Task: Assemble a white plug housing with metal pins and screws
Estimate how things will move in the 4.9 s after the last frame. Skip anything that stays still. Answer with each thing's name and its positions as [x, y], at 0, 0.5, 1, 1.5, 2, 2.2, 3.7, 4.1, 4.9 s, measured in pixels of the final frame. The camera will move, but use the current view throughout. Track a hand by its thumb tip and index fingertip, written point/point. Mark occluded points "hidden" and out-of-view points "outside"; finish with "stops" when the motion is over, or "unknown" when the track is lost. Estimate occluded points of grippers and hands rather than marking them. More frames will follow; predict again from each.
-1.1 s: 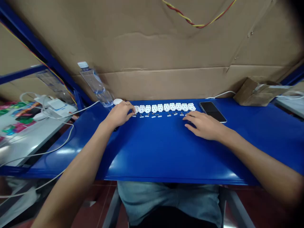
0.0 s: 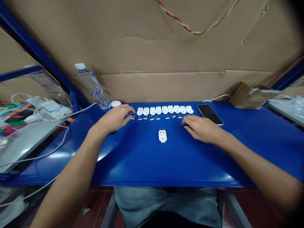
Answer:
small purple-handled screwdriver: hidden hidden hidden hidden hidden [186, 112] [175, 119] [172, 122] [174, 119]
small metal pin: [133, 118] [133, 120] [138, 126] [138, 126] [138, 126] hidden hidden hidden hidden
tiny screw: hidden [134, 116] [134, 116] [134, 118] hidden hidden [160, 128] [159, 127] hidden
left hand: [132, 116]/[135, 115] [130, 120]/[131, 121] [131, 116]/[133, 114] [133, 118]/[133, 119] [136, 120]/[134, 123] [147, 124]/[146, 127] [159, 129]/[158, 131] [159, 127]/[159, 129] [163, 143]/[163, 133]
right hand: [187, 126]/[184, 126] [186, 126]/[184, 127] [185, 128]/[183, 128] [185, 128]/[183, 129] [185, 126]/[183, 126] [183, 115]/[181, 111] [178, 122]/[179, 115] [176, 126]/[175, 117] [178, 122]/[179, 110]

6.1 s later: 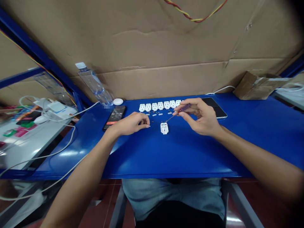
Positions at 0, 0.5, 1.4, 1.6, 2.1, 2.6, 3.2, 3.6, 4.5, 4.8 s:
small purple-handled screwdriver: [178, 112] [178, 111] [178, 114] [178, 114] [176, 119] [175, 121] [173, 125] [173, 125] [174, 121] [174, 122]
left hand: [150, 126]/[149, 128] [166, 129]/[167, 130] [165, 131]/[166, 131] [165, 130]/[165, 131] [164, 131]/[166, 131] [164, 130]/[166, 131] [165, 129]/[167, 129] [168, 128]/[166, 128] stops
right hand: [180, 116]/[180, 104] [180, 115]/[180, 103] [180, 118]/[178, 106] [180, 118]/[178, 106] [178, 124]/[173, 111] [177, 126]/[169, 114] [176, 129]/[166, 121] [176, 130]/[167, 123] [177, 126]/[166, 116] [176, 125]/[166, 116]

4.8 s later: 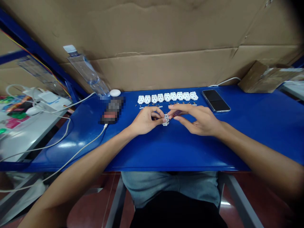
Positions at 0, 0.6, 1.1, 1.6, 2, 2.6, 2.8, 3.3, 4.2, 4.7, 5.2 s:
white plug housing: [166, 120] [165, 117] [165, 117] [165, 116] [165, 115] [168, 119] [169, 119] [168, 120] [171, 117] stops
small purple-handled screwdriver: [175, 115] [175, 107] [175, 106] [174, 107] [174, 107] [174, 108] [174, 109] [174, 108] [177, 105] stops
left hand: [169, 121]/[165, 120] [167, 118]/[165, 117] [166, 117]/[164, 115] [165, 116]/[165, 116] [164, 119]/[166, 121] [169, 125]/[168, 122] [167, 122]/[169, 122] [167, 122]/[168, 122] [170, 120]/[171, 118] stops
right hand: [177, 118]/[167, 108] [174, 111]/[170, 97] [175, 111]/[171, 96] [173, 111]/[168, 96] [173, 111]/[168, 97] [173, 114]/[166, 98] [174, 114]/[167, 99] [175, 113]/[167, 98] [176, 109]/[171, 95] stops

